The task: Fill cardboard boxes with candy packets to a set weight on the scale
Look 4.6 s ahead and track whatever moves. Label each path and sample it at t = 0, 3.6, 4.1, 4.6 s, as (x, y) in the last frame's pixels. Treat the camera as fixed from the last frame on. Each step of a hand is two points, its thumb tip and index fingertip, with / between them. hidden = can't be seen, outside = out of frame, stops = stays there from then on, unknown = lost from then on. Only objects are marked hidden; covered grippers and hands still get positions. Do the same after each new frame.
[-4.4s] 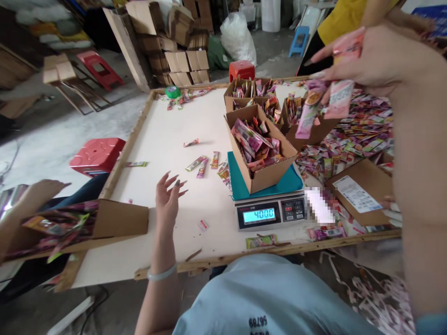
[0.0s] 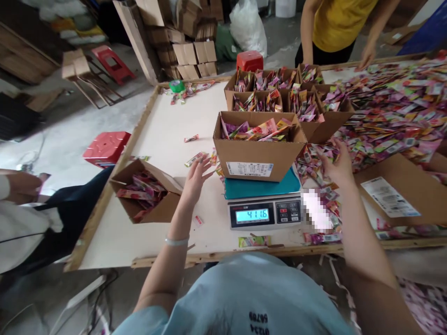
open cardboard box of candy: (400, 190) (419, 195) (390, 172) (252, 146)
left hand: (201, 159)/(207, 155) (291, 149)/(287, 141) unknown
right hand: (318, 154)/(331, 139) (446, 210)/(443, 218) (412, 211)/(415, 221) (269, 160)/(280, 143)

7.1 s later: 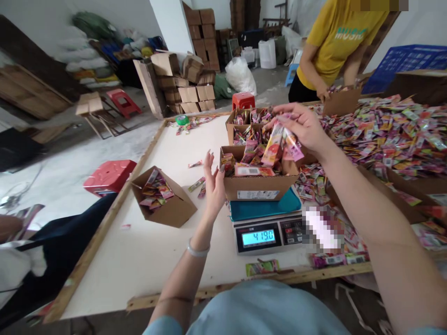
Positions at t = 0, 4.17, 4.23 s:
left hand: (220, 169)/(210, 150) (216, 180)/(218, 176) (212, 182)/(213, 177)

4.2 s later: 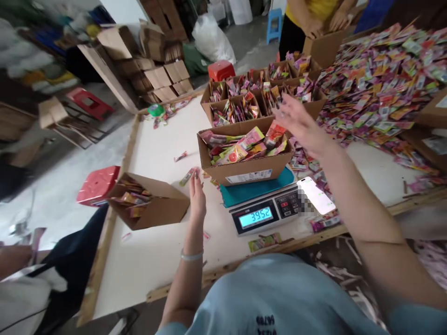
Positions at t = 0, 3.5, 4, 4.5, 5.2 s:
open cardboard box of candy: (236, 110) (217, 145) (231, 154) stops
right hand: (270, 117)/(277, 96) (215, 149)/(216, 150) (243, 177)/(228, 163) (267, 167)/(264, 125) (249, 164)/(237, 139)

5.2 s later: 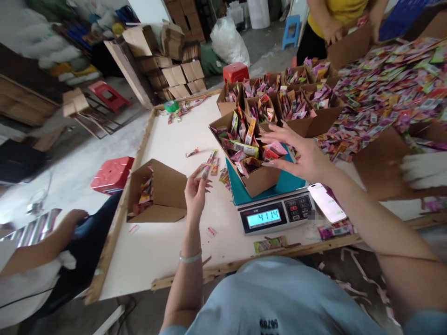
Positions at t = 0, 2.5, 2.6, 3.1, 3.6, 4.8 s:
bunch of candy packets: hidden (269, 119) (272, 122) (318, 99) (371, 115) hidden
left hand: (206, 176)/(201, 168) (202, 177)/(198, 170) (200, 179)/(196, 172) (201, 181)/(196, 174) (205, 181)/(200, 175) (209, 186)/(209, 182)
right hand: (267, 163)/(258, 137) (249, 113)/(243, 98) (248, 112)/(235, 94) (298, 78)/(287, 46) (363, 92)/(359, 75) (295, 129)/(298, 110)

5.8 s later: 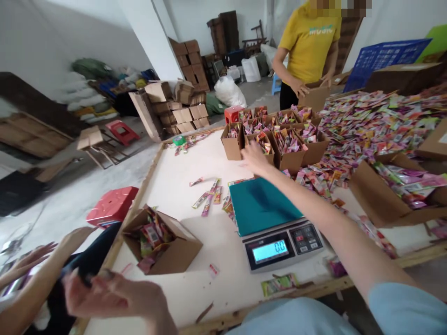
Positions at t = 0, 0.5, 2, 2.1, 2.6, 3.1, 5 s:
open cardboard box of candy: (261, 151) (241, 156) (266, 190) (266, 190) (266, 190) (264, 195) (265, 191)
right hand: (237, 170)/(237, 161) (236, 149)/(241, 156) (297, 189)/(306, 172) (299, 187)/(309, 176) (293, 166)/(292, 144) (253, 173)/(248, 176) unknown

